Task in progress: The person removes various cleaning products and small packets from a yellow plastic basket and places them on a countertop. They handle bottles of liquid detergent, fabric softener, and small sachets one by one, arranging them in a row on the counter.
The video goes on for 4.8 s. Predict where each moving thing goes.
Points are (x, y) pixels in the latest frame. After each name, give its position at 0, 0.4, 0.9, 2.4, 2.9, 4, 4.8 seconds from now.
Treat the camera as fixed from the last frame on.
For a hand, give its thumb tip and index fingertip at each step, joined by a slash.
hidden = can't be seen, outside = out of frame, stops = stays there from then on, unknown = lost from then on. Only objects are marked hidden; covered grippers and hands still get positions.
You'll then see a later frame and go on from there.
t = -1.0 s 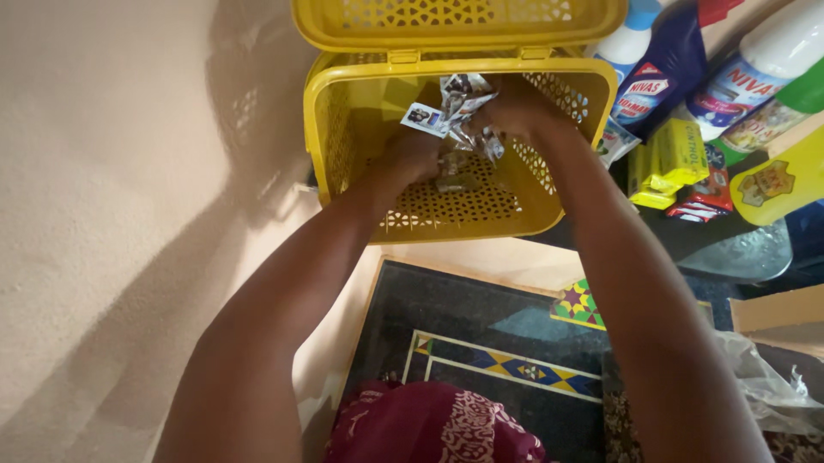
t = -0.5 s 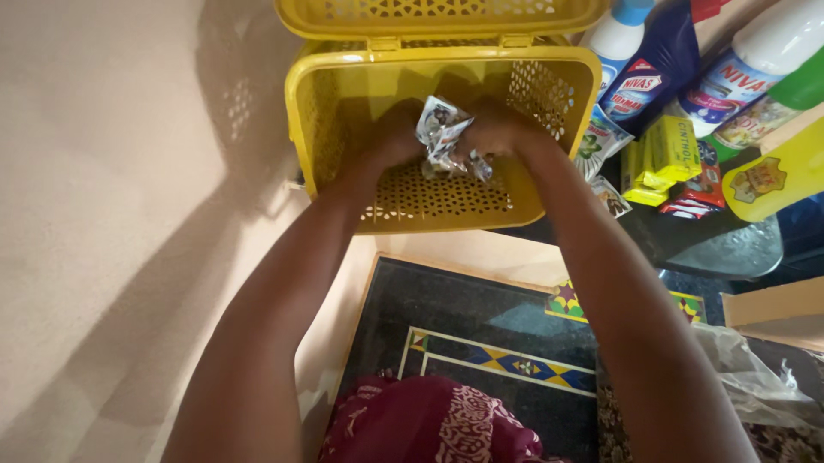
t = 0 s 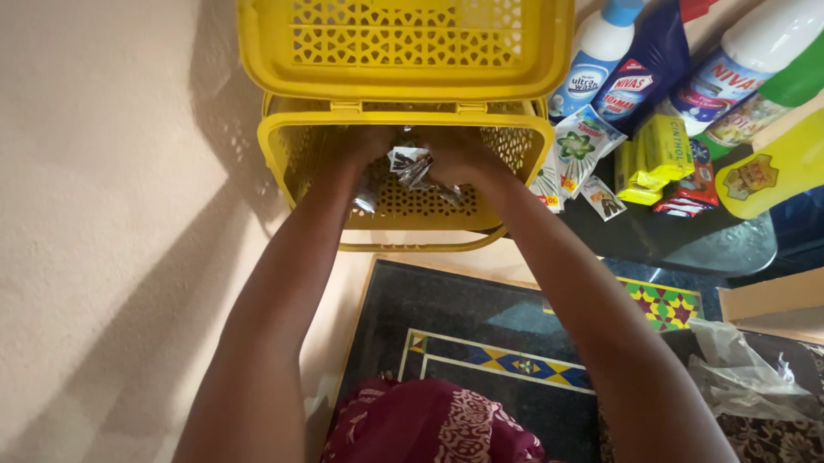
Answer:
bunch of small silver sachets: (412, 170) (410, 156) (404, 156) (571, 233) (595, 156) (584, 135) (601, 147)
right hand: (434, 169)/(410, 135) (420, 165)/(417, 122) (427, 148)/(436, 120) (541, 242)/(554, 205) (573, 161)/(582, 143) (587, 151)/(599, 121) (622, 165)/(625, 127)

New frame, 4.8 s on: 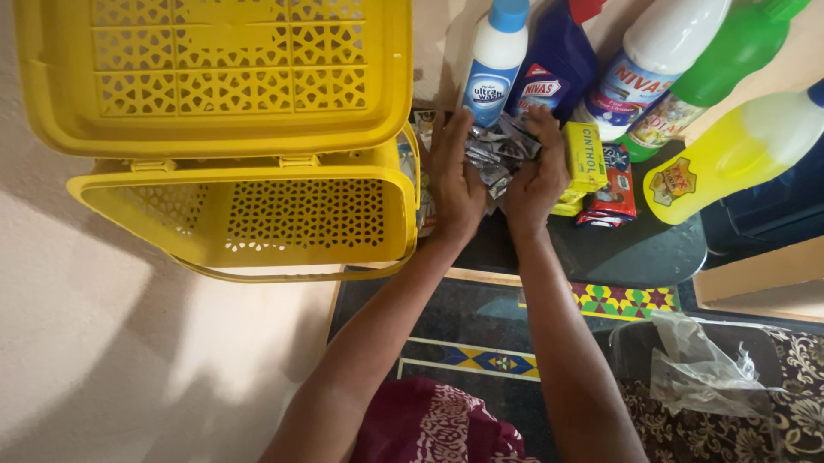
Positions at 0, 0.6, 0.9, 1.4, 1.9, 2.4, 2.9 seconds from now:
yellow plastic basket with lid: (242, 157) (242, 157) (242, 157) (242, 157) (267, 154) (327, 146) (493, 191)
bunch of small silver sachets: (496, 152) (500, 147) (465, 152) (465, 152) (465, 152) hidden hidden
left hand: (464, 160)/(465, 112) (484, 164)/(501, 133) (515, 218)/(531, 207) (340, 197)/(352, 178) (197, 186)/(155, 159) (243, 159)/(229, 131) (371, 184)/(371, 164)
right hand: (538, 160)/(532, 122) (532, 150)/(524, 126) (509, 148)/(508, 132) (400, 182)/(434, 127) (425, 164)/(442, 133) (487, 174)/(520, 146) (625, 240)/(669, 231)

